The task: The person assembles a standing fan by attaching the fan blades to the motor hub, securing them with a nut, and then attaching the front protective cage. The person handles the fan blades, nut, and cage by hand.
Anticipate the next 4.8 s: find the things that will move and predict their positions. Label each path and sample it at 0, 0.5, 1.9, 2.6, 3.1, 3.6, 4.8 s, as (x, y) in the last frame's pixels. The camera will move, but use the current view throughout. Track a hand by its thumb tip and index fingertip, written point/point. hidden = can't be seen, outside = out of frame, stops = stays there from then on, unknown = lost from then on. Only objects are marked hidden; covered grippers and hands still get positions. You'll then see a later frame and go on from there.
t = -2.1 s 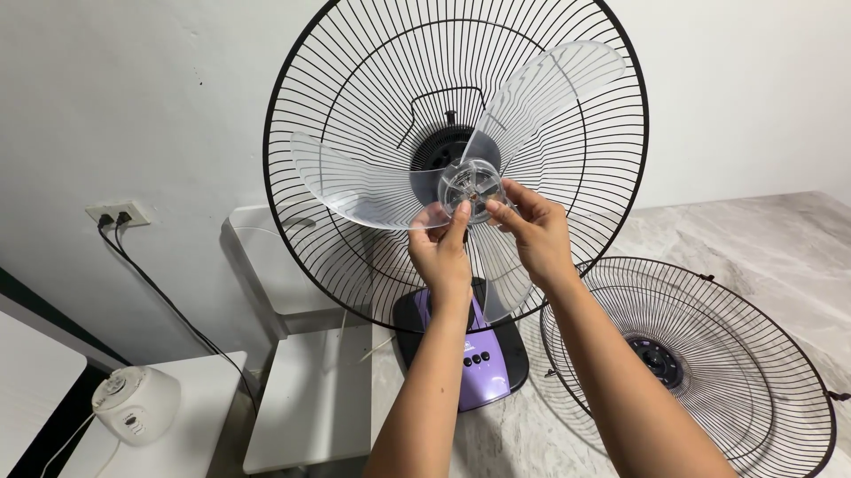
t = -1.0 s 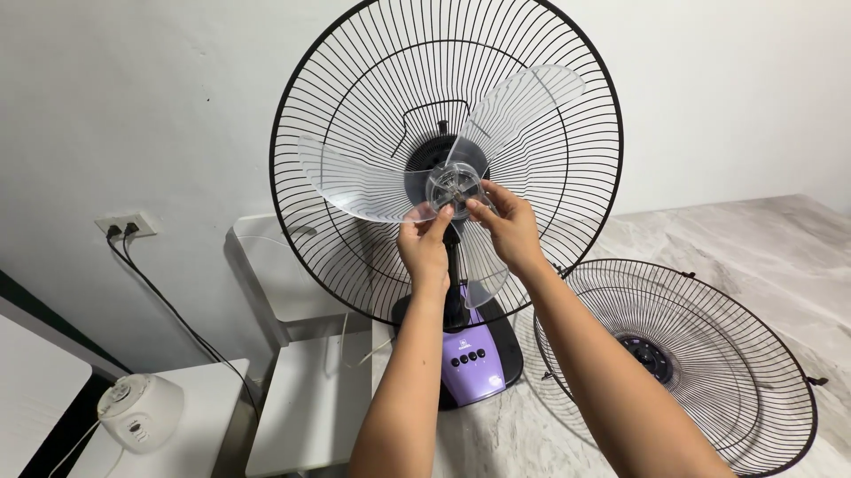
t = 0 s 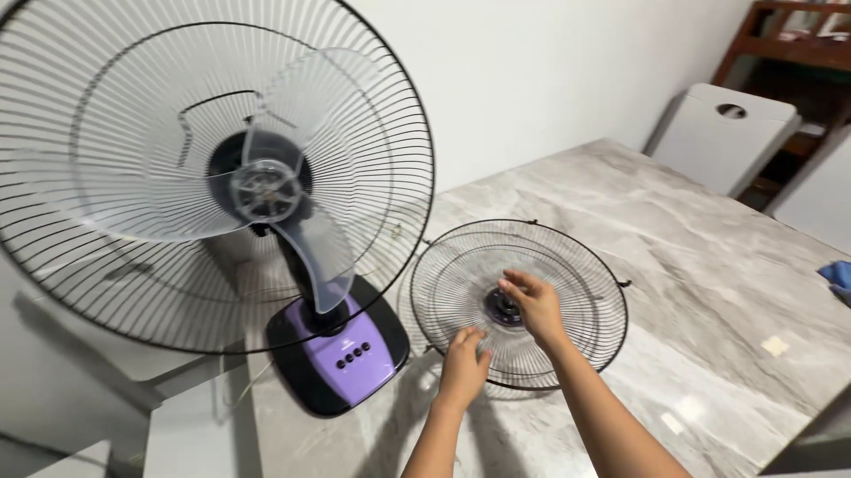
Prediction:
round black blade nut: (504, 304) (504, 304) (510, 286) (462, 198) (321, 219) (259, 244) (301, 231)
left hand: (489, 352)/(483, 334) (524, 392)/(518, 385) (508, 386)/(502, 378) (414, 217)/(414, 205) (297, 233)/(301, 220) (222, 261)/(227, 243) (246, 293)/(264, 261)
right hand: (502, 284)/(503, 273) (533, 302)/(535, 293) (506, 291)/(509, 277) (460, 213)/(462, 177) (326, 252)/(328, 195) (288, 262)/(279, 216) (330, 242)/(324, 207)

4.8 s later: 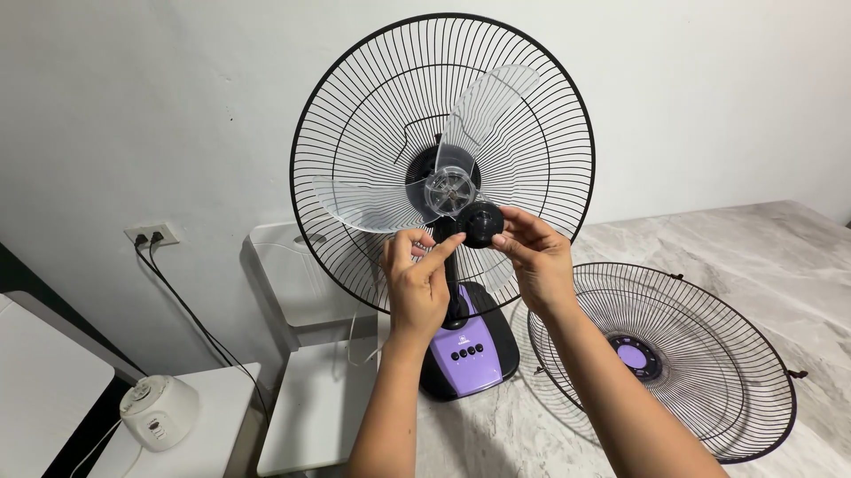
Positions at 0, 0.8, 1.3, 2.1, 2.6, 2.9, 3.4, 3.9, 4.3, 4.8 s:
round black blade nut: (480, 224) (475, 239) (491, 245) (492, 246) (500, 246) (496, 244) (487, 228) (463, 213) (453, 199) (455, 196)
left hand: (442, 257)/(462, 236) (460, 260)/(465, 246) (482, 275)/(486, 255) (476, 260)/(485, 242) (437, 233)/(452, 201) (438, 233)/(454, 200) (480, 250)/(479, 231) (448, 218)/(447, 211) (438, 206)/(436, 200) (438, 201)/(434, 198)
right hand: (500, 237)/(500, 210) (493, 248)/(478, 237) (506, 257)/(497, 243) (505, 256)/(492, 238) (514, 257)/(504, 242) (510, 252)/(499, 238) (505, 239)/(494, 230) (477, 223)/(490, 222) (464, 206)/(468, 197) (466, 201)/(471, 195)

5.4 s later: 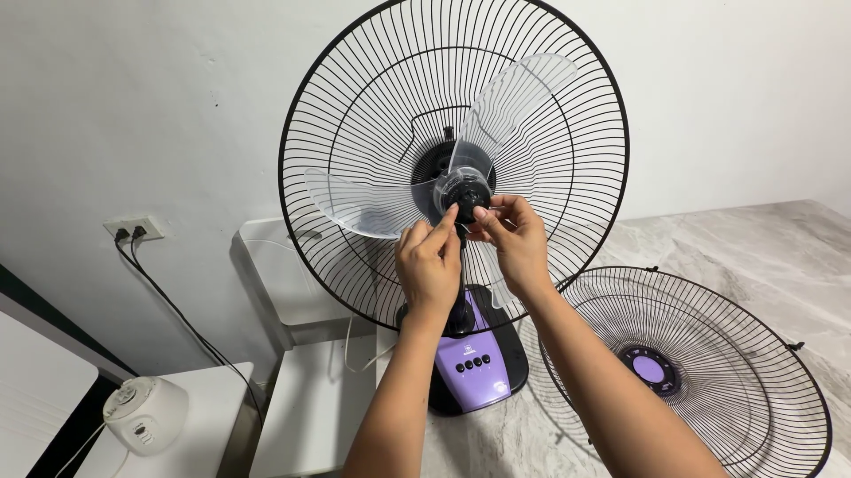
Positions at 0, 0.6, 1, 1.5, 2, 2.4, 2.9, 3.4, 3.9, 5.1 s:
left hand: (453, 232)/(456, 208) (452, 225)/(459, 197) (449, 238)/(455, 212) (448, 208)/(443, 211) (447, 210)/(449, 198) (460, 268)/(460, 257) (452, 192)/(449, 183) (448, 200)/(445, 191) (434, 196)/(421, 182) (419, 154)/(416, 143)
right hand: (481, 209)/(487, 203) (480, 211)/(486, 204) (481, 209)/(486, 202) (479, 211)/(492, 205) (479, 206)/(483, 202) (474, 208)/(473, 192) (458, 217)/(475, 198) (464, 222)/(470, 190) (471, 220)/(464, 190) (471, 223)/(466, 191)

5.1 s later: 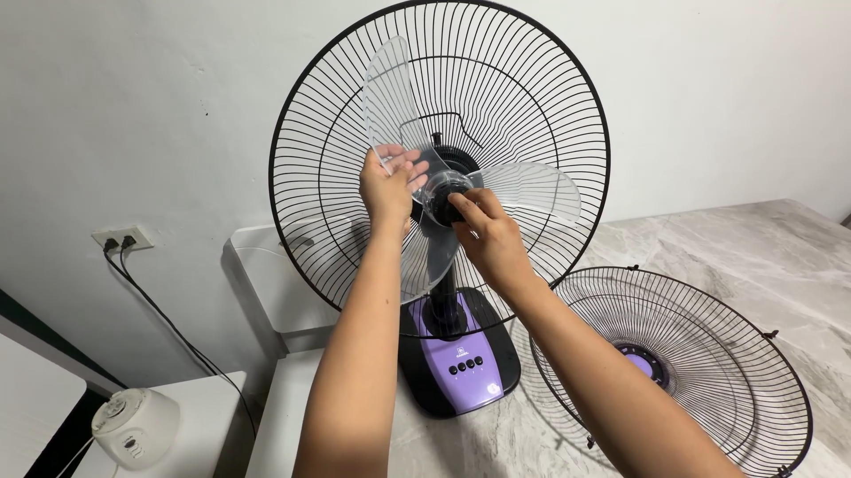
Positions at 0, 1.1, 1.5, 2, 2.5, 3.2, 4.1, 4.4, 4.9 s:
right hand: (457, 226)/(452, 196) (464, 227)/(450, 204) (470, 238)/(449, 223) (445, 231)/(463, 190) (448, 226)/(458, 203) (470, 232)/(441, 207) (468, 226)/(454, 201) (473, 229)/(443, 209) (442, 213)/(471, 205)

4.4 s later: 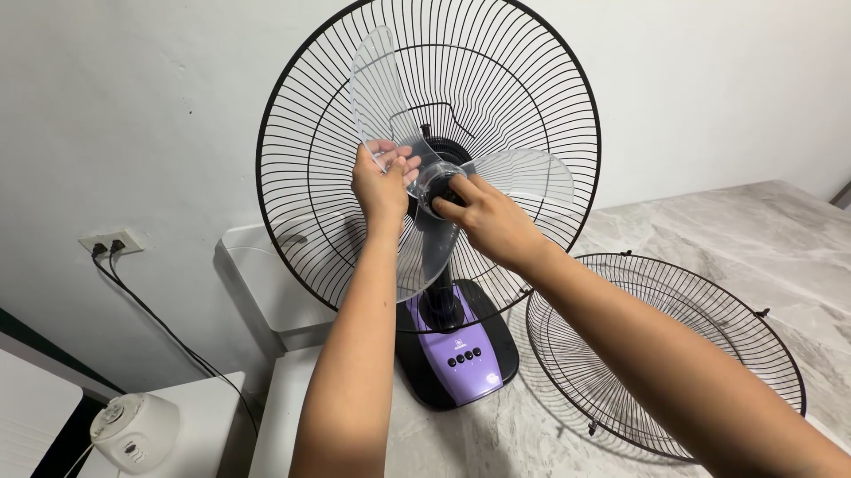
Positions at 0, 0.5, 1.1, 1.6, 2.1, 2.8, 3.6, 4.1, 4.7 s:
right hand: (465, 219)/(434, 200) (434, 204)/(462, 195) (459, 229)/(446, 189) (443, 215)/(456, 197) (458, 223)/(439, 188) (452, 209)/(442, 190) (440, 213)/(461, 201) (452, 223)/(432, 207) (438, 213)/(453, 196)

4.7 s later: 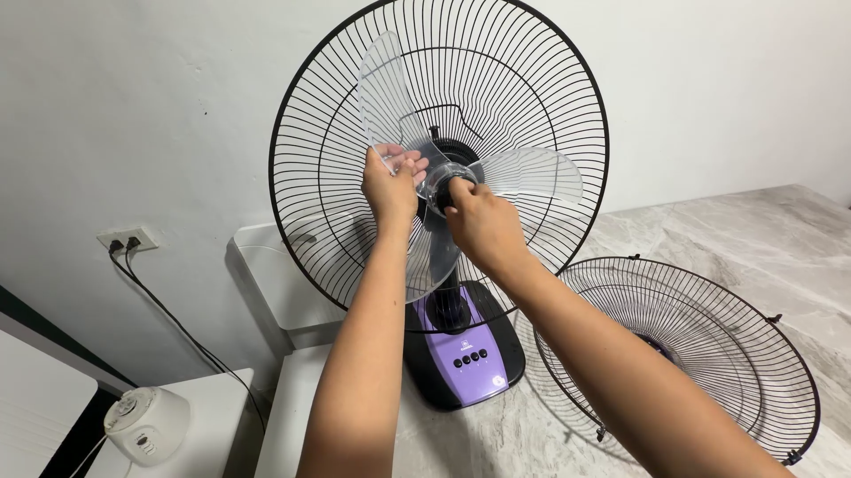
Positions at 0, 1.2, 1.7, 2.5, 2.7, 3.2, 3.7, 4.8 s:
right hand: (447, 211)/(462, 194) (462, 209)/(452, 190) (455, 224)/(456, 185) (451, 217)/(437, 208) (457, 215)/(443, 189) (445, 196)/(470, 192) (452, 223)/(445, 216) (458, 215)/(441, 204)

